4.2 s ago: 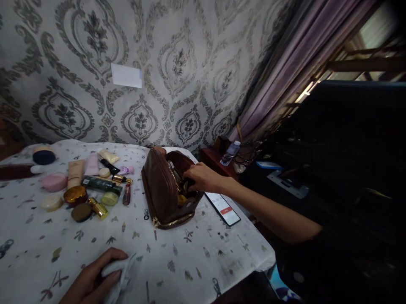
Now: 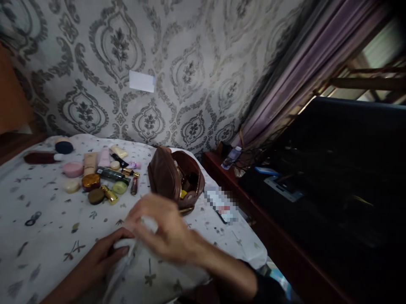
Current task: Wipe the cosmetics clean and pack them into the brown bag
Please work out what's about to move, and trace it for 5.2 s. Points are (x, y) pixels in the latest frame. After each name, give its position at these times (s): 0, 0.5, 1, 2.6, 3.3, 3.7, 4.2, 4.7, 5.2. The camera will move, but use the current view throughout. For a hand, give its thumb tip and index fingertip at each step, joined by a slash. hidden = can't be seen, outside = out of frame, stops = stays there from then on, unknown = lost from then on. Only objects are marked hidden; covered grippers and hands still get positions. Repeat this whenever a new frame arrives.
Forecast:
white wipe: (122, 260) (122, 259) (120, 260) hidden (36, 172) (55, 226) (67, 263) (110, 239) (73, 249)
dark red bottle with white cap: (43, 158) (43, 158) (43, 158) (50, 156) (42, 172) (74, 222) (95, 240) (93, 238) (95, 242)
left hand: (127, 241)/(130, 236) (128, 244)/(132, 241) (128, 248)/(133, 244) (56, 146)/(53, 140) (44, 173)/(46, 166) (61, 235)/(84, 211) (60, 261)/(90, 229) (95, 255)/(118, 234) (61, 254)/(83, 231)

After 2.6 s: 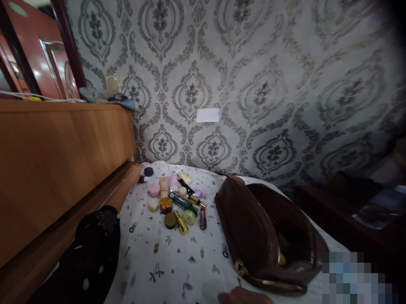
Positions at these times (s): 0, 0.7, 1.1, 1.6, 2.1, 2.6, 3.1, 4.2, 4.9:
white wipe: hidden (135, 190) (147, 245) (155, 292) (188, 284) (157, 277) (179, 285) (167, 273) (156, 271)
dark red bottle with white cap: (141, 179) (137, 191) (157, 249) (175, 283) (173, 278) (174, 284) (174, 284) (175, 281) (175, 266)
left hand: (146, 173)/(145, 168) (139, 192)/(140, 186) (150, 256)/(164, 238) (150, 285)/(172, 263) (175, 297)/(196, 284) (150, 277)/(164, 260) outside/(185, 281) (154, 284)/(173, 262) (147, 265)/(161, 242)

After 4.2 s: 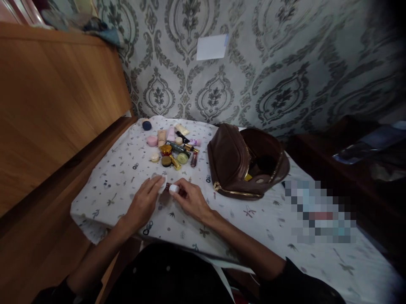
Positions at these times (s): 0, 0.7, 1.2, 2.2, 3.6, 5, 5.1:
white wipe: (162, 185) (156, 188) (168, 184) (160, 186) (181, 193) (155, 191) (159, 186)
dark red bottle with white cap: (167, 187) (169, 183) (173, 184) (173, 182) (177, 177) (169, 190) (170, 189)
left hand: (153, 191)/(166, 179) (150, 184)/(159, 172) (160, 189)/(171, 177) (153, 188)/(165, 174) (175, 197)/(186, 190) (162, 181)/(163, 184) (164, 184)/(167, 185)
right hand: (172, 192)/(173, 190) (176, 190)/(177, 186) (176, 188)/(179, 188) (178, 189)/(180, 188) (185, 179)/(189, 187) (180, 189)/(179, 187) (179, 189)/(179, 186)

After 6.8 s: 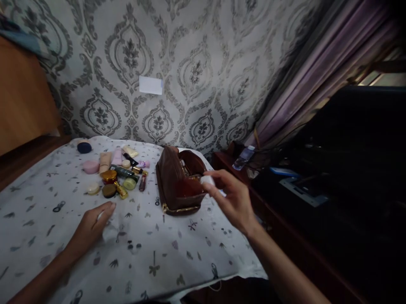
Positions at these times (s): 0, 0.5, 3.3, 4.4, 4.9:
white wipe: (109, 226) (111, 229) hidden (177, 202) (177, 202)
dark red bottle with white cap: (192, 186) (201, 173) hidden hidden hidden
left hand: (116, 205)/(109, 220) (117, 212)/(117, 219) (155, 183)/(153, 191) (192, 198)/(188, 198) (187, 196)/(187, 198)
right hand: (203, 183)/(201, 177) (204, 165)/(204, 164) (196, 174)/(191, 174) (198, 175)/(195, 174) (198, 183)/(192, 179)

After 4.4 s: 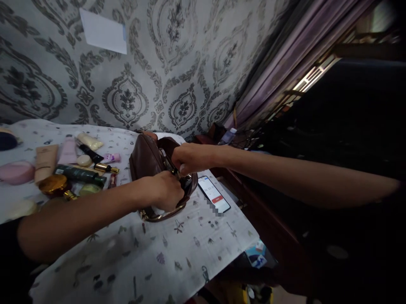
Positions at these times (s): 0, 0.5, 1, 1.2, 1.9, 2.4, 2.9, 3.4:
white wipe: (159, 209) (159, 209) (162, 206) (166, 188) (97, 262) (99, 264) stops
left hand: (177, 202)/(172, 201) (172, 201)/(171, 201) (175, 194)/(175, 196) (172, 169)/(183, 172) (104, 238)/(114, 235) stops
right hand: (184, 173)/(180, 171) (184, 182)/(177, 176) (184, 184)/(181, 180) (186, 181)/(182, 175) (197, 186)/(188, 181) (184, 188)/(187, 181) (180, 190)/(187, 154) (181, 193)/(182, 160)

